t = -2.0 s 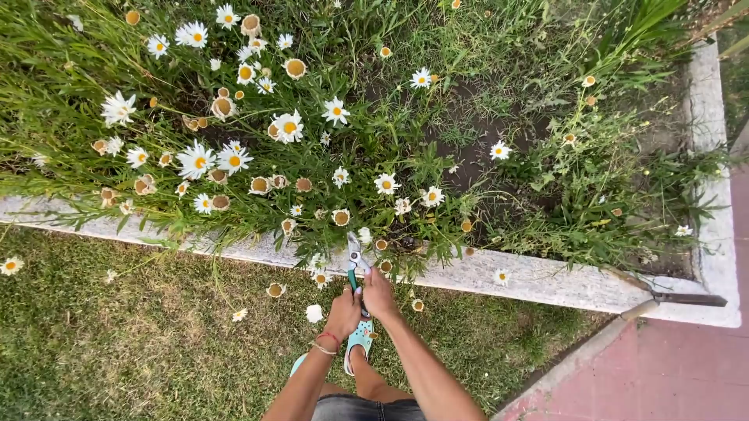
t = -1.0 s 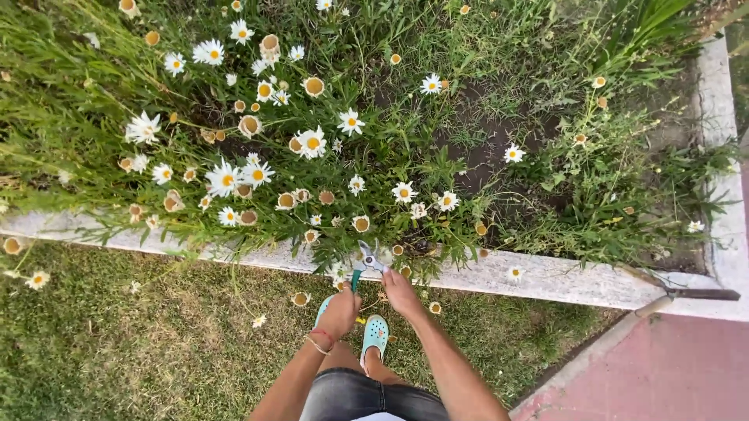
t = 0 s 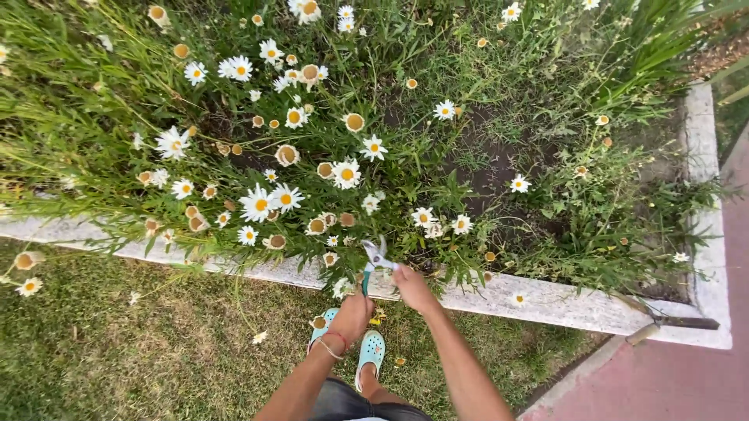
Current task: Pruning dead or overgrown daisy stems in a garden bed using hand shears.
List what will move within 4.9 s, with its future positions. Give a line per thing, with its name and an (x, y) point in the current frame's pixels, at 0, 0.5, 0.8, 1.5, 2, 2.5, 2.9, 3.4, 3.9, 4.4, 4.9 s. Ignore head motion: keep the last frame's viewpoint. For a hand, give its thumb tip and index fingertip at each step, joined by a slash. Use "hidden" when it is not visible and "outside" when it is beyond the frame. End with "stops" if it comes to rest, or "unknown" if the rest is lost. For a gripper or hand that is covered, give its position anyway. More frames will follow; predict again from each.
green-handled pruning shears: (376, 262) (358, 338) (339, 344) (337, 347) (360, 321) (349, 336) (341, 303) (325, 266) (344, 264) (346, 233) (324, 252)
left hand: (374, 304)/(365, 298) (363, 373)/(348, 351) (352, 374)/(352, 372) (339, 385)/(323, 367) (350, 357)/(339, 341) (342, 367)/(337, 357) (335, 344)/(330, 336) (343, 315)/(334, 302) (323, 297)/(321, 286) (335, 275)/(336, 271) (310, 288)/(308, 278)
right hand: (393, 269)/(392, 274) (382, 346)/(381, 350) (357, 345)/(363, 350) (351, 357)/(353, 349) (378, 329)/(377, 329) (367, 350)/(365, 347) (361, 321)/(361, 316) (333, 283)/(331, 291) (360, 277)/(354, 291) (352, 249)/(345, 259) (341, 261)/(338, 277)

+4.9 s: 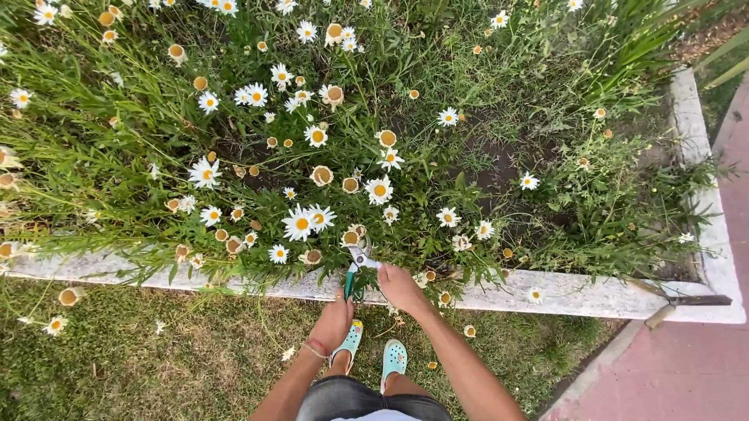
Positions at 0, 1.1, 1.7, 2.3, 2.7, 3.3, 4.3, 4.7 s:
green-handled pruning shears: (360, 262) (341, 293) (316, 281) (303, 255) (305, 269) (337, 210) (362, 213) (352, 196)
left hand: (351, 298)/(346, 289) (342, 333)/(335, 325) (319, 319)/(322, 319) (299, 294)/(296, 288) (297, 307)/(299, 305) (331, 254)/(338, 255) (353, 249)/(350, 247) (367, 228)/(358, 227)
right hand: (379, 269)/(377, 285) (359, 293)/(363, 311) (331, 287)/(332, 294) (325, 257)/(321, 278) (324, 272)/(325, 291) (359, 213)/(361, 233) (383, 215)/(380, 234) (367, 205)/(359, 223)

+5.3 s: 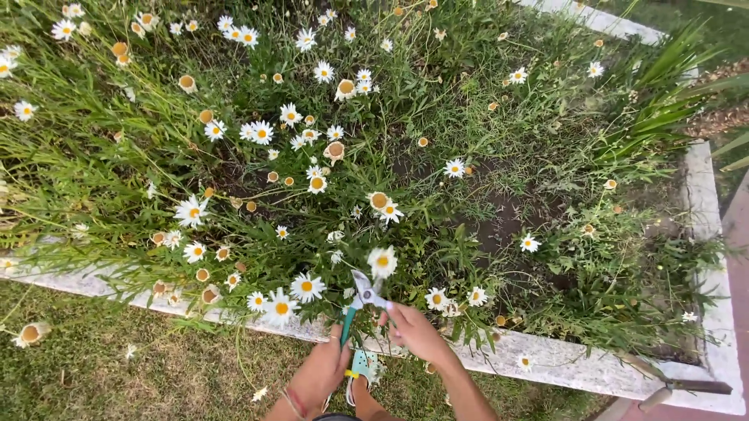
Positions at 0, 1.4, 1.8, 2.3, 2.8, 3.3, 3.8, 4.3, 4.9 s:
green-handled pruning shears: (366, 298) (437, 267) (473, 389) outside (410, 371) (391, 410) outside outside (430, 404)
left hand: (350, 343)/(349, 336) (418, 315)/(415, 306) (430, 420)/(430, 402) outside (379, 381)/(380, 376) (357, 417)/(362, 409) outside/(353, 419) outside (398, 412)/(401, 399)
right hand: (388, 308)/(381, 327) (463, 285)/(455, 293) outside/(481, 420) outside (412, 396)/(404, 394) outside outside outside outside

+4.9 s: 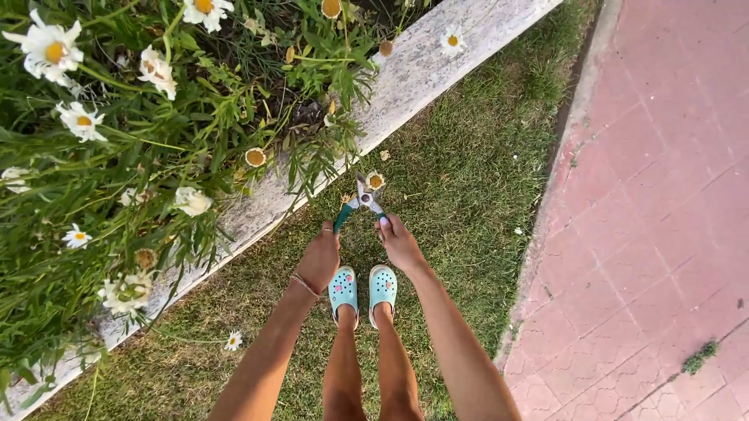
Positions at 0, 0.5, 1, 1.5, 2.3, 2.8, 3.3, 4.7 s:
green-handled pruning shears: (365, 201) (365, 199) (351, 226) (312, 172) (269, 159) (218, 248) (208, 247) (234, 275)
left hand: (336, 244)/(333, 227) (358, 249)/(349, 231) (323, 278)/(319, 257) (339, 228)/(344, 225) (293, 200)/(314, 197) (280, 280)/(286, 272) (265, 279)/(266, 271) (264, 320)/(266, 311)
right hand: (386, 222)/(376, 230) (373, 221)/(364, 226) (378, 242)/(363, 249) (349, 175)/(349, 180) (289, 161)/(291, 155) (233, 237)/(223, 224) (218, 254)/(201, 240) (259, 301)/(247, 282)

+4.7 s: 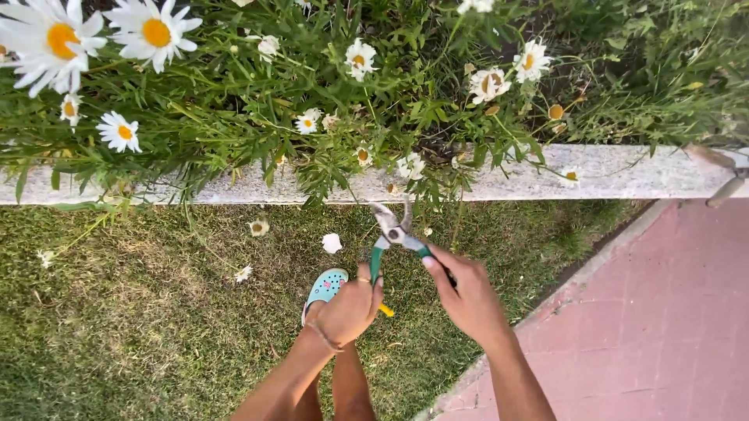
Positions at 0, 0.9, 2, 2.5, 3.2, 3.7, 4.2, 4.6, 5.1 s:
green-handled pruning shears: (394, 237) (400, 157) (376, 167) (367, 175) (454, 291) (547, 263) (606, 159) (565, 138) (539, 134)
left hand: (382, 284)/(375, 277) (419, 208)/(416, 206) (391, 206)/(391, 207) (368, 224)/(367, 219) (408, 329)/(401, 314) (504, 299)/(492, 297) (598, 205)/(588, 205) (563, 187)/(550, 187) (548, 179)/(535, 180)
right hand: (431, 274)/(421, 253) (428, 181)/(419, 167) (391, 160)/(397, 175) (390, 188)/(387, 186) (469, 333)/(463, 330) (579, 295)/(566, 299) (640, 168)/(624, 177) (607, 137)/(600, 154) (577, 131)/(570, 145)

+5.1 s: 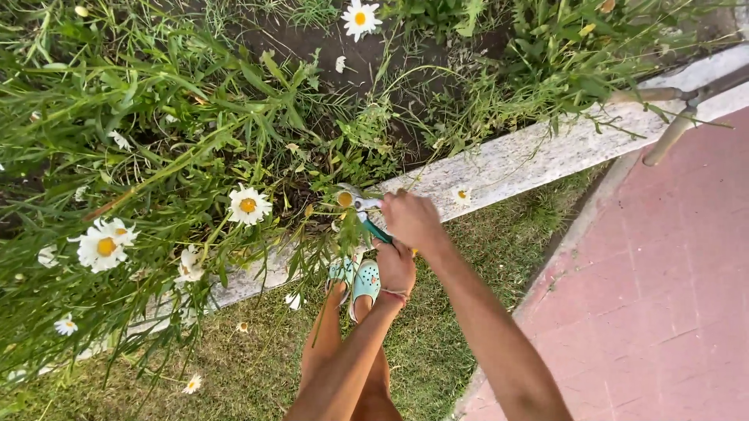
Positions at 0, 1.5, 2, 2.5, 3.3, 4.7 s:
green-handled pruning shears: (362, 207) (407, 195) (430, 279) (329, 362) outside outside
left hand: (397, 242)/(391, 241) (438, 243)/(434, 247) (394, 324)/(394, 314) outside/(319, 416) outside outside
right hand: (381, 206)/(387, 216) (417, 206)/(421, 212) (448, 308)/(451, 300) outside outside outside

